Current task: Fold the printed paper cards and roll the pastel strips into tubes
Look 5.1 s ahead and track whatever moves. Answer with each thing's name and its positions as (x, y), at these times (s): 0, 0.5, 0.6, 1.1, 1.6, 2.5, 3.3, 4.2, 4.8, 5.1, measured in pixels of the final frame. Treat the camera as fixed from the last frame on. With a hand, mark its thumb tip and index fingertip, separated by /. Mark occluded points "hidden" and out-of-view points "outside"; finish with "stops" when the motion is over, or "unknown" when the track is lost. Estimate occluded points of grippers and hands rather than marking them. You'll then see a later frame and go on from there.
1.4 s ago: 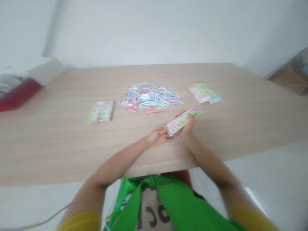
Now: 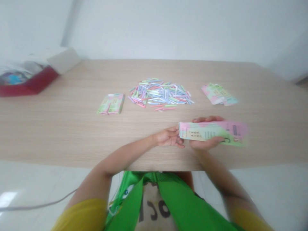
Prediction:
pink and green printed paper box: (210, 132) (203, 143) (203, 142) (208, 138) (206, 128) (204, 127) (202, 126) (197, 126) (188, 119) (182, 118)
left hand: (180, 132)/(185, 130) (182, 138)/(187, 136) (181, 135)/(186, 136) (181, 128)/(189, 126) (181, 130)/(187, 132) (178, 124)/(188, 126) (181, 127)/(185, 121) (177, 124)/(181, 126) (175, 124)/(167, 109) (171, 122)/(159, 104)
right hand: (223, 138)/(214, 117) (201, 143)/(207, 127) (203, 142)/(209, 126) (216, 145)/(215, 124) (221, 129)/(210, 117) unknown

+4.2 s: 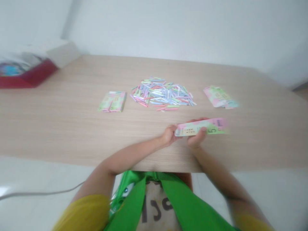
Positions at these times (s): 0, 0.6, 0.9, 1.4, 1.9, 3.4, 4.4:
pink and green printed paper box: (200, 128) (191, 120) (184, 120) (175, 123) (172, 115) (185, 129) (185, 117)
left hand: (180, 125)/(183, 127) (178, 125)/(169, 110) (174, 123)/(162, 104) (163, 121)/(164, 116) (169, 122)/(171, 111) (175, 132)/(181, 130) (165, 132)/(176, 133)
right hand: (203, 127)/(201, 117) (196, 117)/(195, 115) (191, 117)/(193, 116) (187, 120)/(188, 118) unknown

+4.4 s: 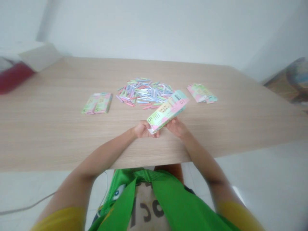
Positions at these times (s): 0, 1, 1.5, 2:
pink and green printed paper box: (167, 112) (175, 116) (170, 119) (169, 120)
left hand: (150, 128)/(161, 128) (167, 131)/(167, 128) (166, 129)/(162, 134) (168, 130)/(162, 134)
right hand: (171, 119)/(165, 115) (176, 111)/(171, 113) (175, 108)/(166, 113) (170, 111)/(167, 115)

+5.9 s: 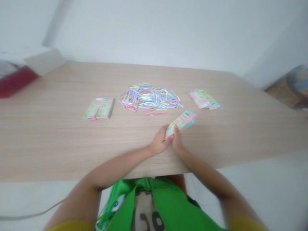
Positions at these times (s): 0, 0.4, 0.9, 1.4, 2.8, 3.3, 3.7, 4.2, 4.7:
pink and green printed paper box: (180, 123) (173, 125) (171, 123) (166, 125) (88, 104) (96, 109) (97, 109) (94, 106) (95, 104)
left hand: (173, 137)/(170, 124) (165, 130)/(173, 136) (173, 137)/(171, 130) (168, 133)/(163, 130) (84, 100)/(84, 96) (84, 105)/(84, 104) (113, 103)/(92, 100) (112, 108)/(97, 102) (105, 107)/(96, 102)

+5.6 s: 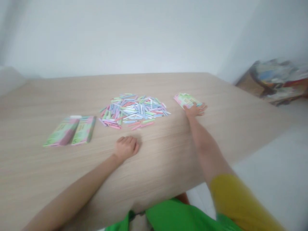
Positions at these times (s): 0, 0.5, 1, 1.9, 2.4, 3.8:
pink and green printed paper box: (187, 101) (188, 102) (178, 122) (153, 148) (144, 149) (129, 143)
left hand: (137, 141)/(134, 144) (135, 140)/(133, 142) (141, 140)/(135, 125) (157, 153)/(156, 140) (145, 146)/(150, 136) (138, 143)/(137, 131)
right hand: (185, 107)/(194, 104) (188, 106)/(193, 105) (190, 117)/(189, 119) (156, 146)/(152, 134) unknown

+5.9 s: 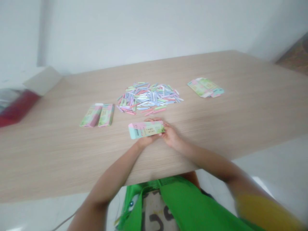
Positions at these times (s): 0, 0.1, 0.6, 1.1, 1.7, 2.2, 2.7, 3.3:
pink and green printed paper box: (147, 129) (146, 129) (148, 128) (150, 120) (161, 126) (166, 123) (170, 120) (105, 106)
left hand: (162, 135)/(155, 124) (162, 135)/(154, 124) (163, 137)/(157, 125) (160, 134)/(161, 128) (152, 129)/(164, 132) (148, 124)/(157, 123) (169, 130)/(159, 120) (114, 111)/(104, 112)
right hand: (160, 125)/(159, 122) (161, 123)/(159, 121) (164, 124)/(160, 123) (166, 124)/(158, 123) (167, 114)/(165, 112) (170, 112)/(173, 112) (166, 117)/(167, 117) (168, 120)/(166, 118)

